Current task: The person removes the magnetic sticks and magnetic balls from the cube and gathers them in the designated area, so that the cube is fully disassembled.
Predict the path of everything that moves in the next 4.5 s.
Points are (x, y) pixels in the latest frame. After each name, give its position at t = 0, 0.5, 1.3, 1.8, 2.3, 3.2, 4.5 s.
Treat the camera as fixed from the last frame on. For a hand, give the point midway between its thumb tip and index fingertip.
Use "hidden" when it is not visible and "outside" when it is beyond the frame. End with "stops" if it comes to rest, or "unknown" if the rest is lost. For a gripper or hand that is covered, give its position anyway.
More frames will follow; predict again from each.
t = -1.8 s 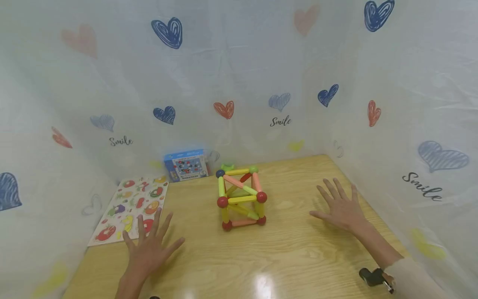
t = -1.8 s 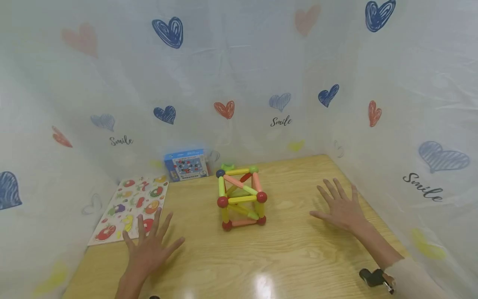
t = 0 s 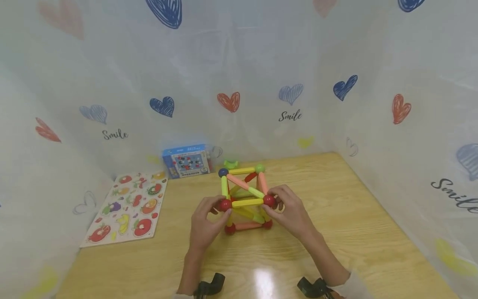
magnetic stick cube: (246, 199) (246, 199) (248, 199) (250, 199) (249, 199) (245, 201) (217, 204)
red magnetic ball: (269, 201) (270, 200) (271, 200) (274, 200) (286, 195) (299, 194) hidden
short green magnetic stick: (255, 193) (257, 192) (258, 193) (261, 193) (270, 193) (284, 188) (246, 194)
long pink magnetic stick: (264, 184) (264, 183) (265, 182) (268, 183) (270, 182) (267, 189) (238, 190)
long yellow magnetic stick: (247, 203) (248, 202) (249, 203) (252, 204) (251, 206) (244, 208) (213, 210)
long pink magnetic stick: (237, 181) (238, 182) (240, 182) (243, 183) (243, 183) (239, 186) (209, 189)
long yellow magnetic stick: (267, 214) (267, 214) (269, 213) (271, 214) (270, 214) (266, 216) (238, 217)
short green magnetic stick: (258, 219) (259, 219) (261, 218) (263, 220) (262, 221) (257, 223) (229, 225)
long yellow magnetic stick: (243, 213) (244, 213) (246, 212) (247, 213) (246, 214) (240, 217) (211, 219)
left hand: (226, 206) (226, 207) (227, 208) (230, 208) (228, 207) (221, 210) (189, 214)
right hand: (263, 205) (265, 204) (267, 203) (270, 202) (280, 196) (285, 191) (243, 194)

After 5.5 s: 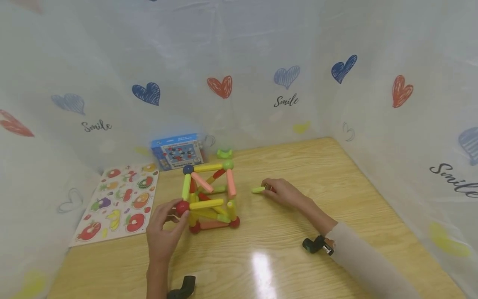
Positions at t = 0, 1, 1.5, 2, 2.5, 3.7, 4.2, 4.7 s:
red magnetic ball: (270, 189) hidden hidden (270, 191) (277, 170) (241, 150) (238, 149) (236, 152)
right hand: (260, 191) (265, 197) (264, 199) (264, 195) (271, 173) (239, 153) stops

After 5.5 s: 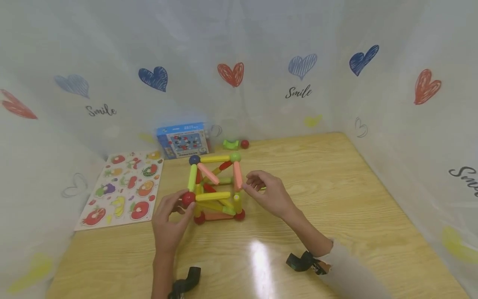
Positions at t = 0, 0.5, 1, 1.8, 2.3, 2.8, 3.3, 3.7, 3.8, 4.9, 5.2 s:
long pink magnetic stick: (238, 174) (245, 173) (256, 178) (249, 164) stops
long yellow magnetic stick: (213, 196) (214, 196) (213, 196) (213, 198) (213, 197) (212, 197) (212, 198) (212, 199) (212, 199) (255, 166) (262, 155)
right hand: (242, 184) (246, 180) (256, 179) (252, 167) (250, 170) (246, 172) (220, 200) (219, 203) (218, 204) (261, 172) (263, 159)

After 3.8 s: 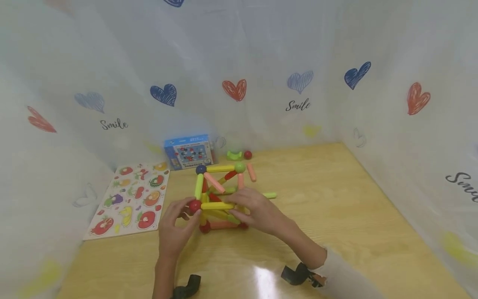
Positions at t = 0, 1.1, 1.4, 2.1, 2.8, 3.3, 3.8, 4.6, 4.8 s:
long yellow magnetic stick: (218, 205) (259, 173) (265, 164) (255, 171) (256, 169) (255, 170) stops
long pink magnetic stick: (214, 182) (213, 185) (213, 185) (213, 185) (213, 183) (213, 184) (213, 183) (254, 164) (269, 166)
right hand: (224, 209) (264, 179) (266, 167) (258, 177) (247, 179) (243, 174) (214, 192) (258, 169) (268, 169)

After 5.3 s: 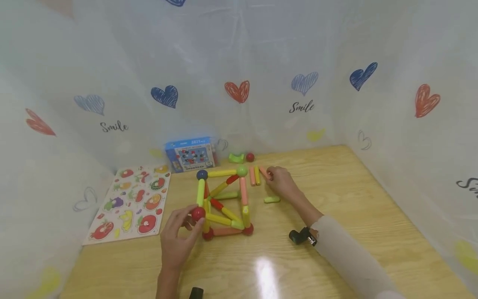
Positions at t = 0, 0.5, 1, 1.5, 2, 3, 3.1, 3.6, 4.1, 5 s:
long yellow magnetic stick: (246, 217) (246, 216) (246, 216) (265, 210) (274, 174) (264, 174) stops
right hand: (266, 178) (260, 179) (244, 226) (264, 211) (274, 178) (266, 180) (267, 180) (253, 181) (233, 227) (238, 232)

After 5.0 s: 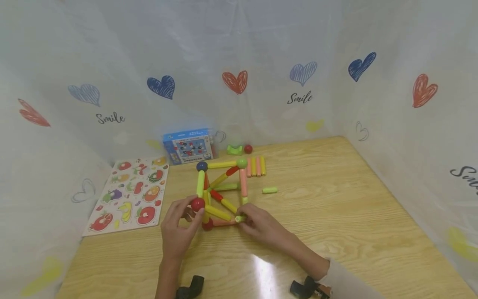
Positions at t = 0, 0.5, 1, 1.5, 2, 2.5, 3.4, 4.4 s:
short green magnetic stick: (240, 218) (243, 218) (273, 196) stops
long yellow magnetic stick: (218, 213) (218, 213) (217, 214) (218, 214) (217, 213) (218, 213) (221, 233) (277, 162)
right hand: (236, 223) (238, 221) (269, 200) (270, 199) (268, 194) (251, 200) (225, 236) (277, 164)

